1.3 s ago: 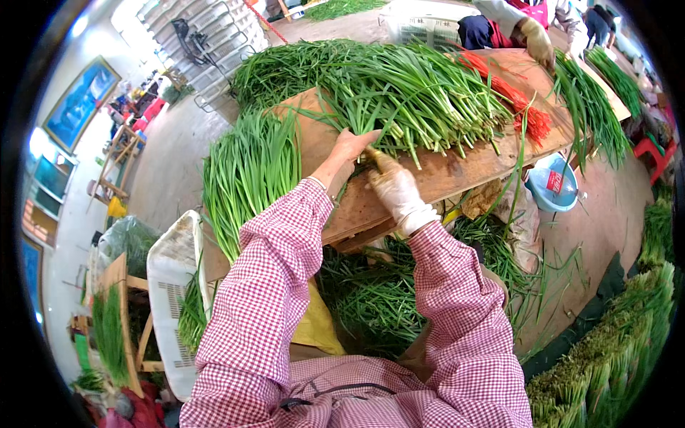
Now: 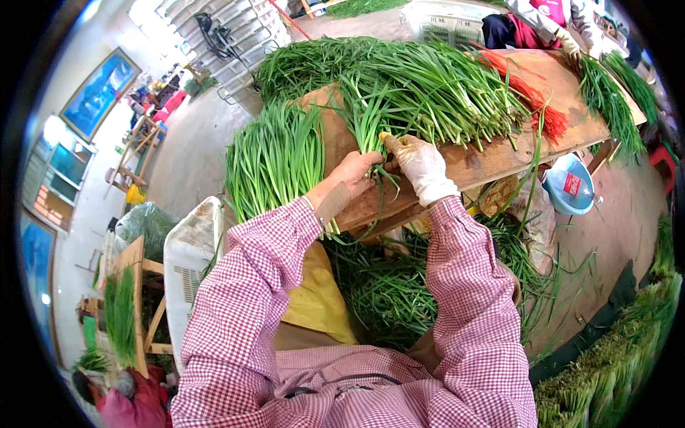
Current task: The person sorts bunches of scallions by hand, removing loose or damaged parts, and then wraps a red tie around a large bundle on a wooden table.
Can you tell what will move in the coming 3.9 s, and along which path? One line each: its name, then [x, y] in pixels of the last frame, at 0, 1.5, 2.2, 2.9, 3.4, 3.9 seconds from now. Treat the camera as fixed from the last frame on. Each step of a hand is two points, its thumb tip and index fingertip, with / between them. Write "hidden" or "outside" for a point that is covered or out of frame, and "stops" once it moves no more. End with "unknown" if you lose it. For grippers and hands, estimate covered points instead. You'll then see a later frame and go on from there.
small bunch of scallions: [367, 120] outside [405, 182] [394, 215] [404, 216] [461, 208]
left hand: [380, 155]/[385, 157] outside [405, 230]/[419, 235] [404, 282]/[427, 277] [394, 262]/[404, 251] [461, 285]/[473, 217]
right hand: [383, 137]/[396, 154] [396, 164]/[389, 145] [445, 250]/[447, 231] [415, 238]/[406, 242] [413, 264]/[407, 260] [427, 297]/[446, 247]

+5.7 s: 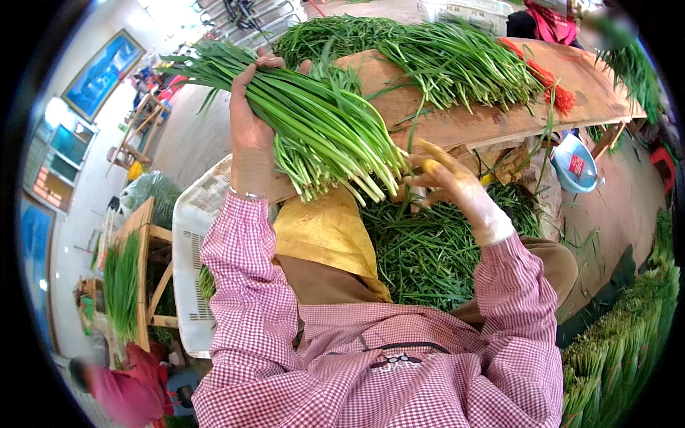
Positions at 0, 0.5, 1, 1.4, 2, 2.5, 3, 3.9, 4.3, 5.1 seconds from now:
small bunch of scallions: [300, 110] [318, 109] [326, 101] [325, 101] [317, 96] [322, 122] [315, 132] [313, 136] [310, 144] [300, 141]
left hand: [256, 64]/[263, 50] [289, 69]/[298, 66] [290, 59]/[301, 54] [274, 65]/[287, 59] [255, 72]/[268, 62] [267, 87]/[277, 78] [255, 101]/[258, 94] [261, 107]/[265, 100] [263, 108]/[267, 100] [239, 112]/[245, 104]
right hand: [423, 170]/[419, 147] [463, 143]/[451, 140] [424, 155]/[430, 137] [417, 162]/[411, 154] [421, 155]/[404, 140] [412, 202]/[407, 188] [435, 172]/[415, 167] [432, 164]/[424, 146] [422, 175]/[423, 163] [470, 180]/[462, 177]

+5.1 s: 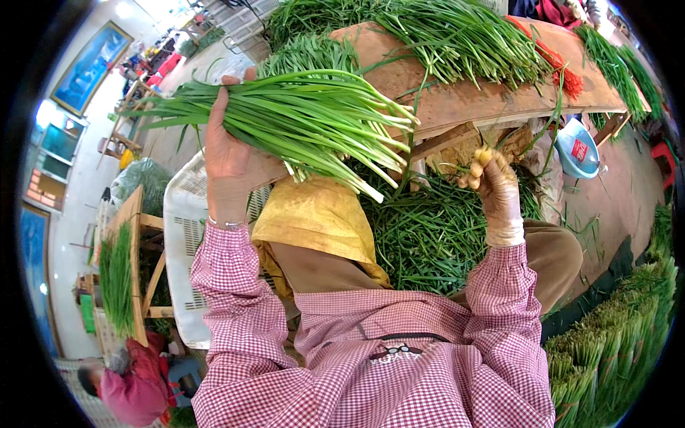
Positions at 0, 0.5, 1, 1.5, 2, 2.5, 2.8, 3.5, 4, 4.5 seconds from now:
small bunch of scallions: [289, 118] [302, 117] [294, 122] [307, 123] [322, 137] [308, 128] [328, 109] [350, 18] [443, 126] [366, 116]
left hand: [221, 91]/[227, 82] [228, 83]/[234, 73] [227, 87]/[234, 79] [245, 82]/[252, 74] [259, 94]/[267, 89] [239, 95]/[245, 90] [275, 56]/[285, 52] [374, 5]/[374, 6] [428, 95]/[437, 94] [352, 65]/[364, 52]
right hand: [475, 161]/[467, 157] [418, 147]/[403, 141] [476, 198]/[479, 195] [424, 148]/[427, 126] [447, 136]/[450, 117] [484, 166]/[489, 158] [434, 140]/[422, 131] [410, 138]/[457, 55] [430, 148]/[407, 137] [438, 185]/[430, 204]

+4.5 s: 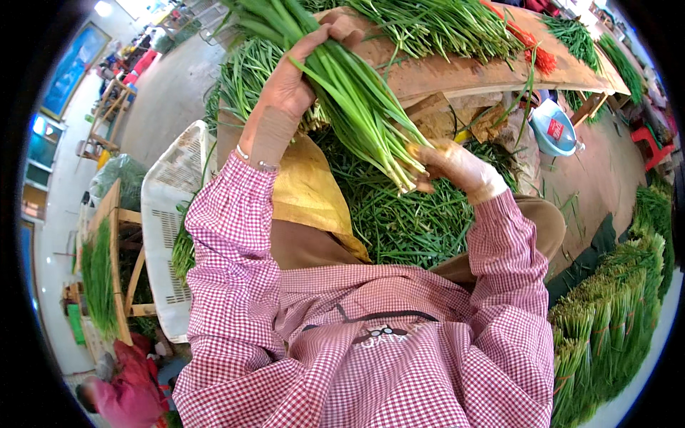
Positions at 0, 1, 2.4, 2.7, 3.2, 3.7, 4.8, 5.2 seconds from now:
small bunch of scallions: [337, 83] [295, 118] [280, 105] [282, 104] [269, 116] [276, 105] [280, 109] [275, 112]
left hand: [324, 35]/[335, 25] [256, 57]/[267, 49] [249, 57]/[250, 46] [246, 61]/[248, 50] [221, 70]/[222, 63] [225, 63]/[224, 53] [261, 64]/[263, 54] [244, 66]/[246, 60]
right hand: [410, 147]/[403, 169] [392, 153]/[374, 186] [377, 148]/[378, 136] [374, 143]/[374, 134] [414, 170]/[409, 179] [375, 146]/[378, 133] [360, 135]/[350, 109] [406, 100]/[391, 90]

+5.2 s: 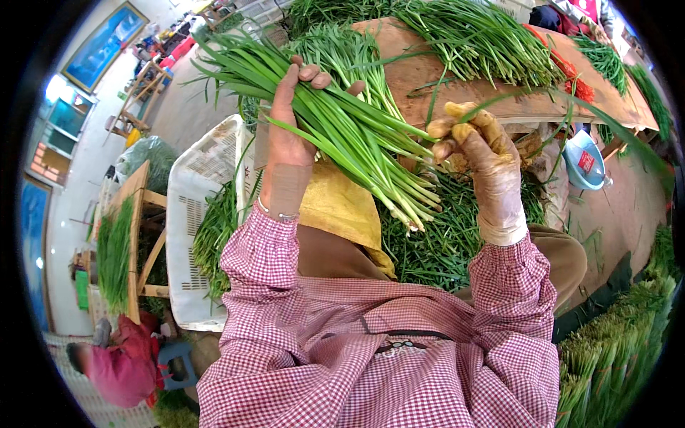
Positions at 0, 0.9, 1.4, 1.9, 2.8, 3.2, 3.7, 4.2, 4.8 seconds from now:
small bunch of scallions: [326, 120] [298, 128] [289, 126] [376, 102] [313, 69] [317, 83] hidden hidden hidden
left hand: [298, 68]/[301, 62] [249, 73]/[252, 62] [242, 73]/[242, 66] [366, 40]/[364, 49] [301, 12]/[296, 24] [353, 70]/[361, 54] [353, 87]/[365, 87] [348, 90]/[360, 83] [342, 92]/[359, 79]
right hand: [461, 129]/[446, 116] [444, 169]/[449, 132] [447, 170]/[463, 129] [392, 197]/[418, 134] [318, 119]/[302, 128] [350, 110]/[330, 125] [422, 144]/[413, 145] [443, 85]/[444, 80] [368, 52]/[372, 49]

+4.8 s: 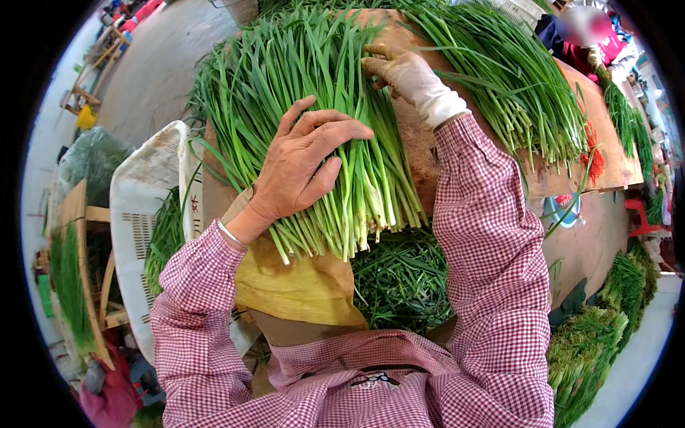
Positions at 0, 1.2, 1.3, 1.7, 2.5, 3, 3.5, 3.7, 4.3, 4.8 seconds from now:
large bundle of trimmed scallions: [310, 128] [310, 128] [310, 128] [310, 128] [310, 128] [310, 128] [304, 128] [313, 122] [315, 139] [267, 176]
left hand: [333, 161]/[360, 135] [334, 152]/[359, 141] [333, 151]/[358, 140] [338, 151]/[355, 146] [335, 147]/[362, 126] [320, 141]/[335, 102] [234, 146]/[230, 129] [262, 113]/[257, 99] [252, 137]/[252, 123] [240, 202]/[229, 168]
right hand: [368, 64]/[371, 57] [506, 163]/[505, 142] [458, 187]/[452, 162] [379, 201]/[385, 193] [369, 244]/[384, 202] [392, 235]/[407, 205] [366, 124]/[407, 90] [343, 126]/[371, 88] [406, 166]/[419, 112] [343, 261]/[317, 227]

